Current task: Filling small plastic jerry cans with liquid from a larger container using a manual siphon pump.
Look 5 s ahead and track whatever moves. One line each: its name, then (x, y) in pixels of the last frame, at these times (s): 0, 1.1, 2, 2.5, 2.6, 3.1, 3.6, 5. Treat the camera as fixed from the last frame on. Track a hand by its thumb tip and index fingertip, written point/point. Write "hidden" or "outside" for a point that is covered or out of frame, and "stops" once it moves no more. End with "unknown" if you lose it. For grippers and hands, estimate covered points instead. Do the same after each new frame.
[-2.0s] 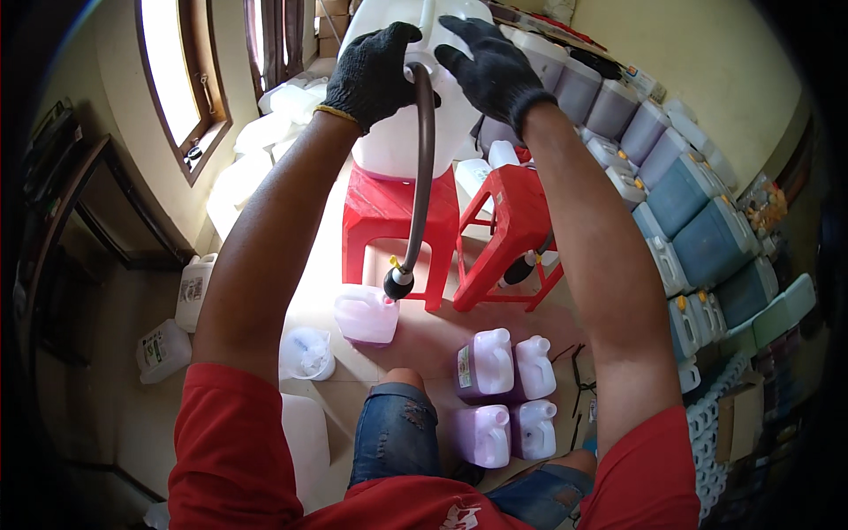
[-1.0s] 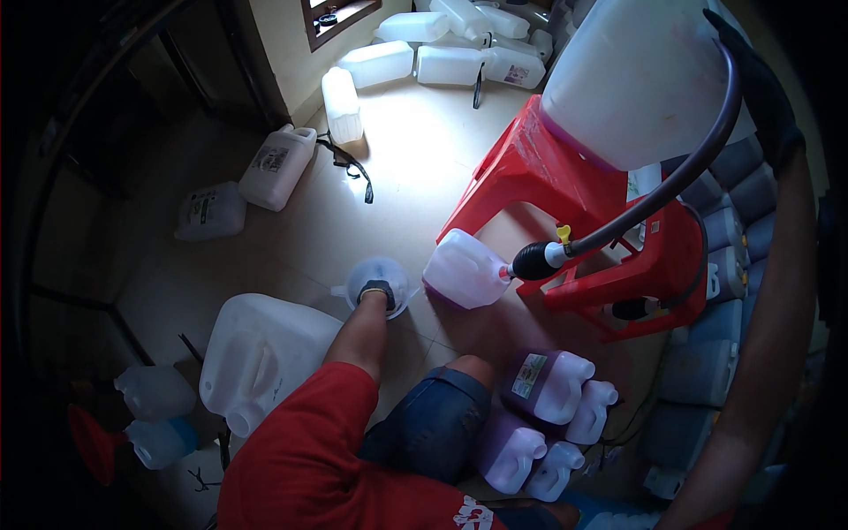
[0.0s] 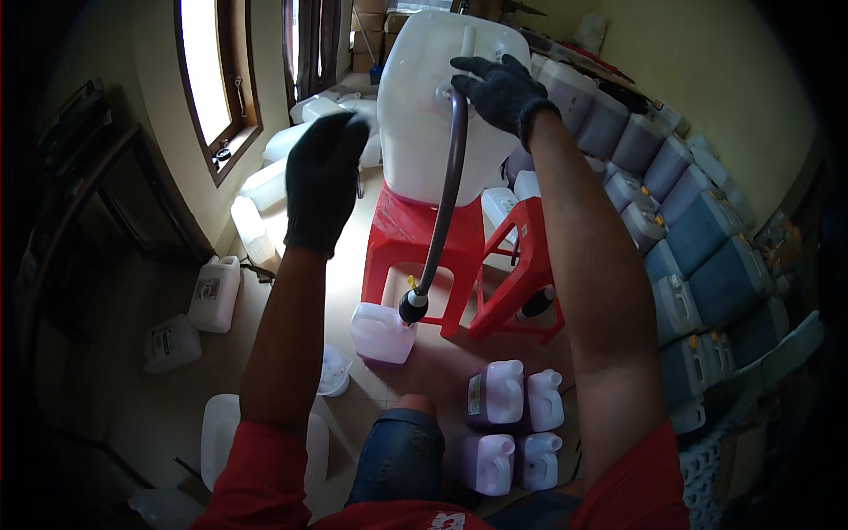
large white jerry can: (444, 113) (451, 113) (443, 109) (450, 131) (455, 131) (465, 110) (451, 101) (476, 122)
siphon pump with dark hose and black bulb: (448, 199) (426, 196) (384, 171) (411, 191) (427, 194) (437, 200) (443, 213) (454, 223)
small white plastic plug cap: (359, 121) (535, 309) hidden hidden hidden hidden hidden hidden
left hand: (358, 132)/(358, 128) (420, 79)/(438, 51) (394, 53)/(411, 39) (436, 75)/(440, 46) (440, 78)/(438, 46) (462, 107)/(443, 76) (434, 148)/(424, 101) (423, 309)/(408, 307)
right hand: (453, 83)/(452, 68) (538, 310)/(537, 301) (554, 391)/(578, 375) (495, 408)/(520, 393) (494, 391)/(514, 378) (518, 146)/(517, 139) (451, 69)/(440, 68) (500, 109)/(499, 102)

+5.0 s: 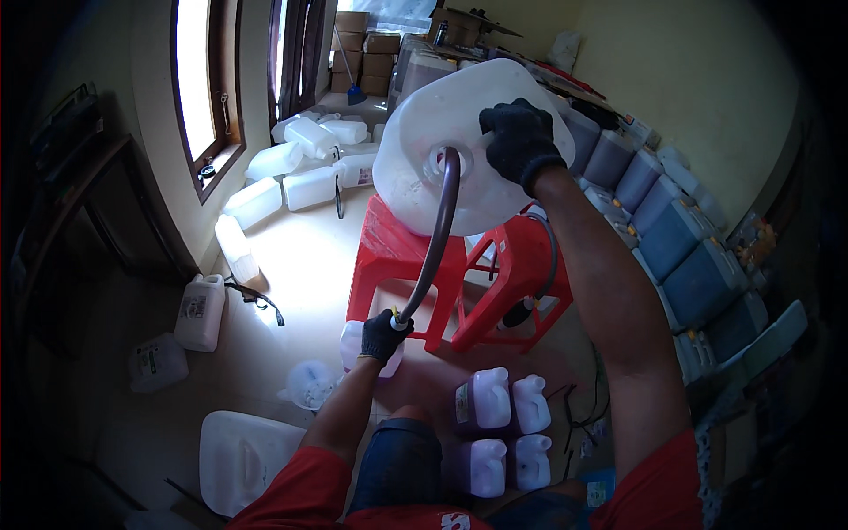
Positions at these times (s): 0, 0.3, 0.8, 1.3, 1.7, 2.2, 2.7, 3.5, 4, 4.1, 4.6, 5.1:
siphon pump with dark hose and black bulb: (439, 241) (415, 241) (443, 246) (434, 239) (438, 245) (441, 239) (444, 241) (428, 234) (450, 242) (443, 240) (445, 253) (425, 240)
left hand: (413, 322)/(398, 321) (413, 334)/(383, 307) (408, 321)/(394, 309) (411, 324)/(401, 316) (416, 351)/(414, 315) (422, 333)/(406, 322) (417, 327)/(404, 316) (415, 341)/(402, 318) (412, 327)/(402, 321) (411, 328)/(401, 320) (405, 341)/(399, 323) (410, 345)/(396, 320)
right hand: (488, 137)/(487, 131) (468, 129)/(465, 120) (493, 147)/(489, 137) (493, 136)/(489, 126) (475, 131)/(469, 120) (477, 132)/(470, 116) (478, 134)/(471, 119) (477, 131)/(472, 113) (482, 142)/(486, 126) (482, 141)/(483, 127) (479, 159)/(488, 144) (482, 145)/(481, 85)

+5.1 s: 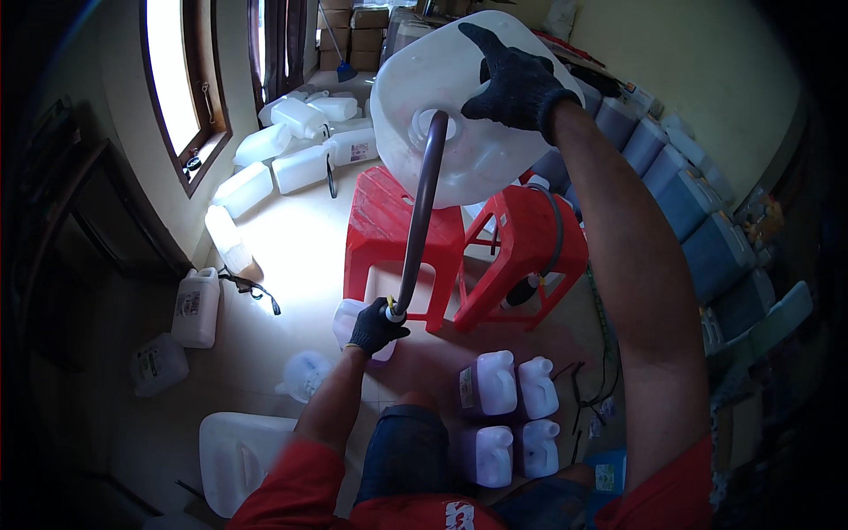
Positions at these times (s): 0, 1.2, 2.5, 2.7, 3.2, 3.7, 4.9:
left hand: (408, 332)/(392, 306) (409, 310)/(393, 309) (409, 309)/(393, 299) (406, 305)/(395, 300) (412, 318)/(392, 297) (417, 317)/(394, 297) (411, 323)/(396, 304)
right hand: (473, 111)/(469, 45) (464, 121)/(443, 43) (466, 112)/(448, 34) (464, 116)/(448, 42) (465, 114)/(450, 41) (464, 114)/(450, 41) (467, 118)/(458, 38)

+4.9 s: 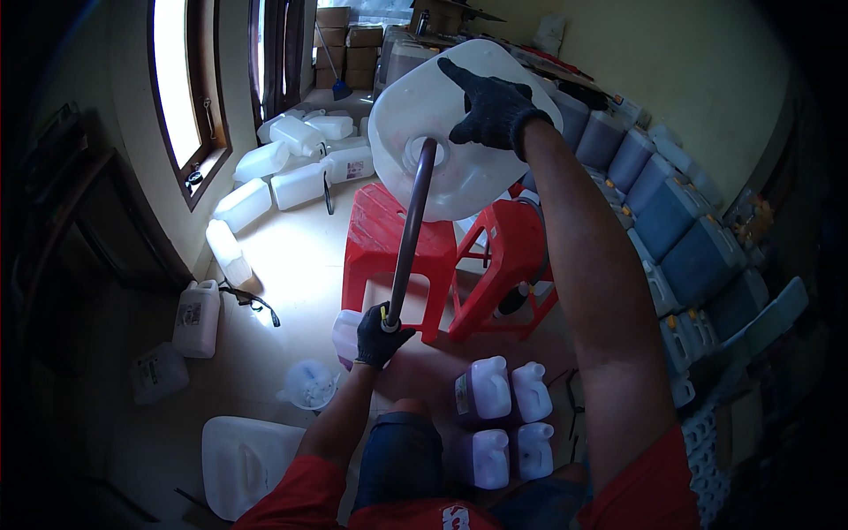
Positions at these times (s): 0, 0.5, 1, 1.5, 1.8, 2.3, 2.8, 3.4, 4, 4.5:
large white jerry can: (458, 132) (461, 132) (488, 130) (548, 159) (557, 190) (552, 257) (555, 294) (559, 348) (586, 396) (577, 411)
siphon pump with dark hose and black bulb: (409, 236) (389, 248) (397, 221) (397, 218) (371, 183) (386, 167) (386, 173) (388, 229) (407, 157) (400, 202)
left hand: (408, 331)/(393, 312) (426, 200)/(428, 153) (417, 225)/(408, 178) (390, 216)/(388, 224) (332, 158)/(340, 181) (330, 141)/(341, 161) (394, 153)/(392, 171) (398, 260)/(391, 262) (423, 165)/(420, 167) (412, 236)/(411, 233)
right hand: (456, 138)/(448, 64) (452, 141)/(442, 70) (470, 156)/(459, 87) (525, 171)/(540, 127) (540, 190)/(556, 164) (566, 243)/(592, 226) (582, 285)/(611, 265) (589, 351)/(620, 318) (608, 403)/(636, 363) (603, 425)/(634, 381)

